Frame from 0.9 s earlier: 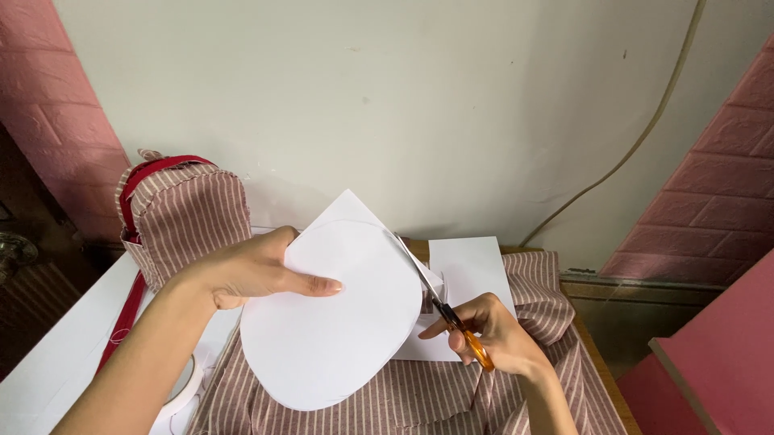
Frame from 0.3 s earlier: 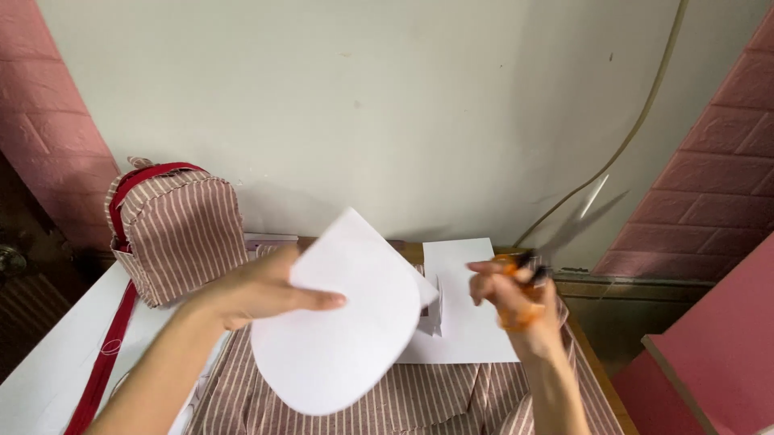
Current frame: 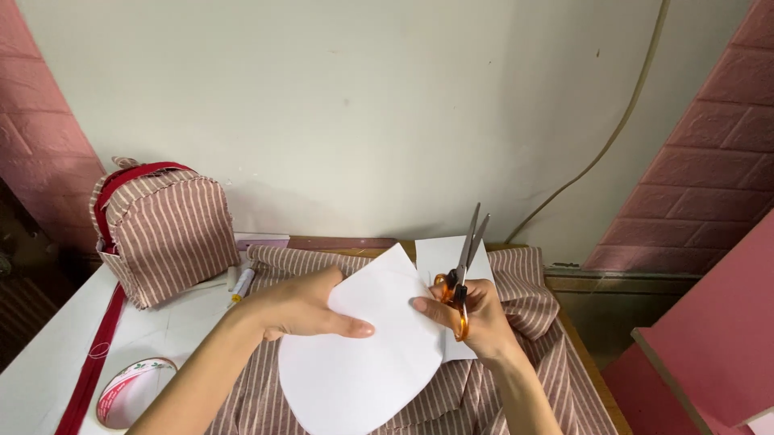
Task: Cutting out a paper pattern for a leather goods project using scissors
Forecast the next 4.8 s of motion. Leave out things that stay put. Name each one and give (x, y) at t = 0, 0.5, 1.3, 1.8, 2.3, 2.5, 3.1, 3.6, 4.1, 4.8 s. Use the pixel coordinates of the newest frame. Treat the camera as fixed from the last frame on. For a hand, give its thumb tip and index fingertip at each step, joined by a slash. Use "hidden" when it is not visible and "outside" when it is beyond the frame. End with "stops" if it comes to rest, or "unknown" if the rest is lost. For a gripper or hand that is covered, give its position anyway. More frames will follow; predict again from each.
white rounded paper pattern: (363, 342) (391, 279) (395, 276) (395, 274) (393, 263) (370, 246) (306, 220) (310, 224) (350, 241) (350, 243)
orange-handled scissors: (461, 275) (502, 262) (503, 264) (498, 265) (495, 261) (495, 259) (404, 332) (416, 318) (425, 284) (423, 287)
left hand: (368, 333)/(350, 304) (368, 278)/(341, 272) (372, 264)/(367, 270) (367, 264)/(365, 260) (375, 284)/(368, 259) (356, 273)/(333, 238) (300, 254)/(278, 230) (307, 259)/(278, 228) (342, 274)/(325, 237) (340, 272)/(330, 242)
right hand: (417, 308)/(437, 317) (450, 273)/(460, 280) (446, 272)/(458, 277) (449, 271)/(458, 275) (451, 270)/(456, 271) (461, 262)/(449, 277) (424, 343)/(411, 417) (448, 313)/(397, 401) (425, 299)/(381, 325) (407, 301)/(389, 340)

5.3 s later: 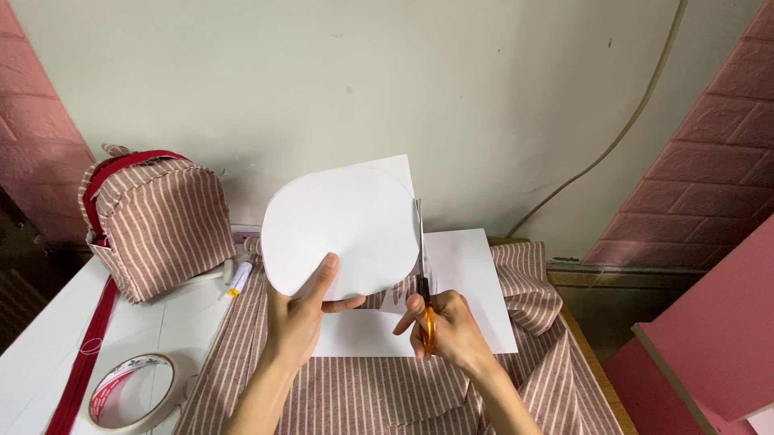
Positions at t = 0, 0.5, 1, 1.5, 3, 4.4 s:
white rounded paper pattern: (342, 230) (351, 239) (345, 236) (353, 247) (346, 263) (332, 243)
left hand: (335, 263)/(313, 223) (339, 266)/(327, 228) (334, 265)/(318, 226) (339, 270)/(329, 237) (328, 286)/(323, 246) (348, 261)/(330, 278)
right hand: (406, 291)/(397, 340) (426, 287)/(402, 337) (415, 290)/(419, 346) (425, 285)/(403, 333) (422, 300)/(431, 340) (398, 307)/(392, 320)

